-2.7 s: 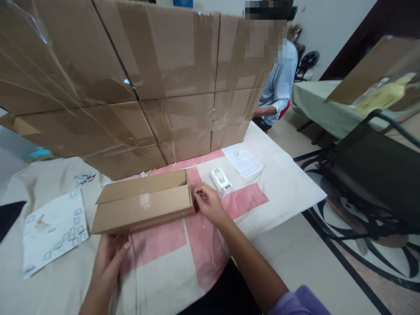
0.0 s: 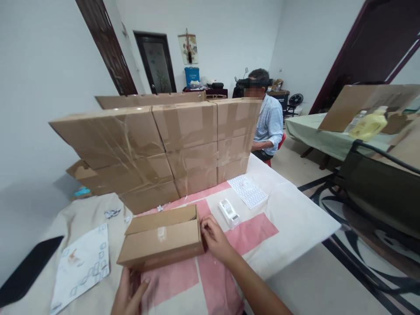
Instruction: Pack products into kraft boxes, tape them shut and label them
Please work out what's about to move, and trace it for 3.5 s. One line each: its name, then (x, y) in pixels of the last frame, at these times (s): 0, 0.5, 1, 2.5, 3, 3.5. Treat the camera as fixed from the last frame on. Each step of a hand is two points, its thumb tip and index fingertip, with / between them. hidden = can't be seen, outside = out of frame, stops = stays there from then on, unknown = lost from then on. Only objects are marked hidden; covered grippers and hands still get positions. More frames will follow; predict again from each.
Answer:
long taped kraft box: (161, 238) (230, 237) (347, 243) (257, 154) stops
kraft box with notched flaps: (82, 174) (82, 174) (82, 174) (82, 174) (82, 174) (86, 165)
left hand: (146, 269)/(135, 250) (190, 244)/(174, 219) (305, 225)/(290, 199) unknown
right hand: (203, 227)/(202, 231) (254, 263)/(251, 247) (360, 280)/(363, 280) (215, 176)/(216, 178) (60, 210)/(59, 195) (68, 184)/(80, 175)

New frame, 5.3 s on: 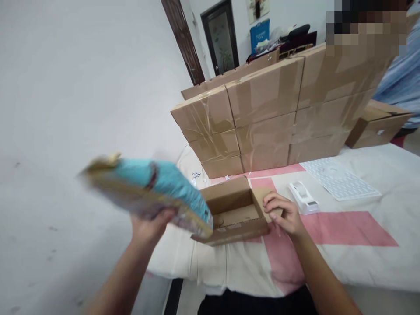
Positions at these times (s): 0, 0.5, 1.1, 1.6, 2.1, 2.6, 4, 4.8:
kraft box with notched flaps: (233, 213) (230, 224) (229, 218) (228, 219) (222, 225) (234, 215) (218, 225) (218, 225)
blue snack bag: (151, 192) (234, 216) (242, 219) (231, 213) stops
white tape dispenser: (303, 197) (303, 197) (303, 197) (303, 197) (303, 197) (303, 197) (317, 204) (304, 199)
left hand: (175, 210)/(174, 202) (238, 218)/(243, 211) (233, 227)/(237, 221) (216, 202)/(216, 188) (183, 216)/(200, 223) (217, 207)/(227, 205) (322, 205)/(306, 180) (314, 203)/(295, 182)
right hand: (268, 215)/(267, 216) (262, 216)/(266, 214) (263, 217)/(266, 214) (276, 219)/(263, 200) (246, 219)/(256, 197) (255, 211)/(256, 191) (313, 182)/(307, 198) (311, 187)/(302, 199)

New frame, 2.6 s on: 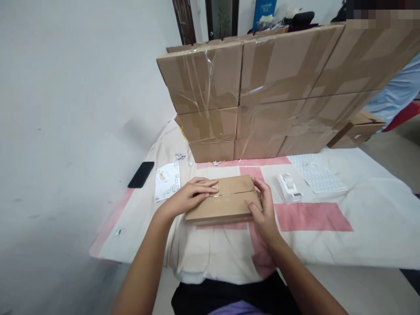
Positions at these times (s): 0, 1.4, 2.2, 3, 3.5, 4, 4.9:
kraft box with notched flaps: (222, 200) (206, 208) stops
white tape dispenser: (288, 187) (300, 192) (289, 186) stops
left hand: (209, 193)/(220, 191) (306, 195)/(296, 171) (299, 193)/(285, 172) (299, 190)/(280, 168) (301, 193)/(282, 170) (298, 191)/(283, 170) (292, 192)/(280, 170)
right hand: (250, 200)/(254, 179) (304, 174)/(294, 188) (300, 178)/(289, 188) (291, 183)/(297, 194) (302, 183)/(301, 190) (297, 186)/(307, 200) (297, 193)/(303, 205)

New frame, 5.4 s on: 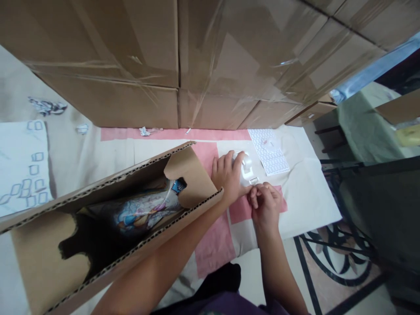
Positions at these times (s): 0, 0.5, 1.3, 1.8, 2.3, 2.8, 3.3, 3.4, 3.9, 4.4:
left hand: (249, 179)/(243, 153) (244, 177)/(242, 153) (249, 181)/(243, 151) (252, 182)/(248, 154) (249, 188)/(245, 155) (251, 163)/(244, 161) (250, 156)/(241, 157) (250, 158)/(241, 158) (251, 161)/(243, 158) (252, 162)/(242, 158)
right hand: (257, 184)/(259, 197) (253, 183)/(255, 199) (252, 183)/(254, 199) (256, 184)/(261, 199) (255, 182)/(257, 199) (254, 182)/(256, 198) (253, 183)/(253, 192) (253, 183)/(253, 193) (251, 187)/(254, 197) (248, 187)/(252, 197)

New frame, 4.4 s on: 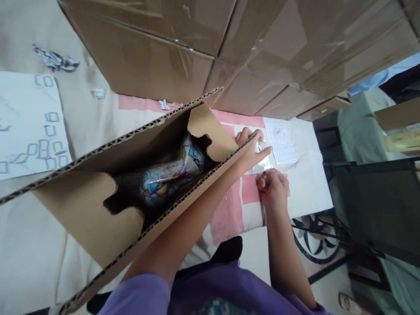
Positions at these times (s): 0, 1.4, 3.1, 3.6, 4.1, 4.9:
kraft box with notched flaps: (148, 188) (148, 188) (148, 188) (148, 188) (148, 215) (149, 167)
right hand: (264, 172)/(267, 181) (271, 180)/(265, 192) (190, 218)/(185, 207) (183, 218)/(180, 203) (228, 186)/(258, 140) (185, 147)/(162, 134)

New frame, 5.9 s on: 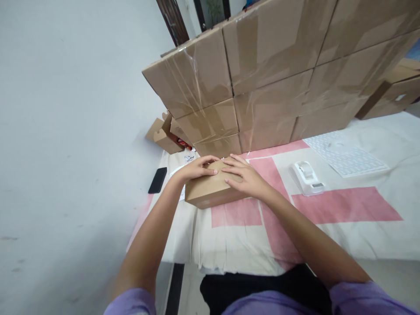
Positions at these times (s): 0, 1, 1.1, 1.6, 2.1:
left hand: (219, 174)/(222, 164) (170, 185)/(168, 182) (171, 181)/(171, 179) (191, 195)/(189, 188) (176, 188)/(175, 187)
right hand: (226, 180)/(220, 171) (229, 192)/(226, 188) (219, 214)/(214, 216) (173, 211)/(170, 213) (180, 191)/(183, 187)

